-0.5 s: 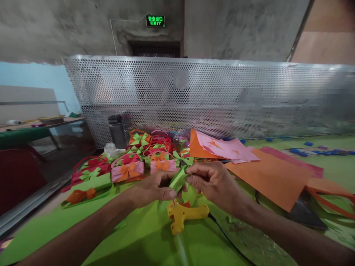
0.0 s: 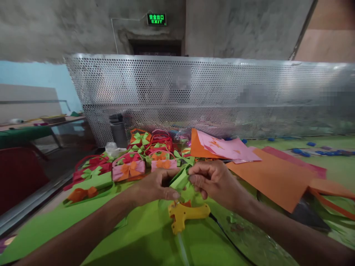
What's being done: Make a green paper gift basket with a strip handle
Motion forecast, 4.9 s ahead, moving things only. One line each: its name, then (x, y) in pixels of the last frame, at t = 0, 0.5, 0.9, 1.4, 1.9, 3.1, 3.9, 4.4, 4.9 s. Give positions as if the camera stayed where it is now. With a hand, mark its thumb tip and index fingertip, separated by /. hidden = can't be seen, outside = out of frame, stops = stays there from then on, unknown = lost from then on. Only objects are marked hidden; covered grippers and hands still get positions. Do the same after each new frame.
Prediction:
green paper basket with strip handle: (180, 180) (182, 179) (183, 178) (183, 176) (174, 177) (163, 161) (167, 168) (180, 151) (181, 151)
left hand: (182, 199)/(192, 182) (182, 191)/(192, 178) (187, 192)/(193, 175) (186, 185)/(191, 168) (179, 183)/(187, 170) (172, 177)/(171, 151) (173, 181)/(175, 158) (172, 165)/(158, 143) (168, 160)/(164, 160)
right hand: (189, 179)/(191, 185) (189, 177)/(195, 184) (190, 175)/(198, 185) (194, 176)/(199, 184) (194, 169)/(192, 166) (187, 171)/(190, 175) (185, 175)/(189, 175) (193, 161)/(198, 167) (195, 159)/(200, 164)

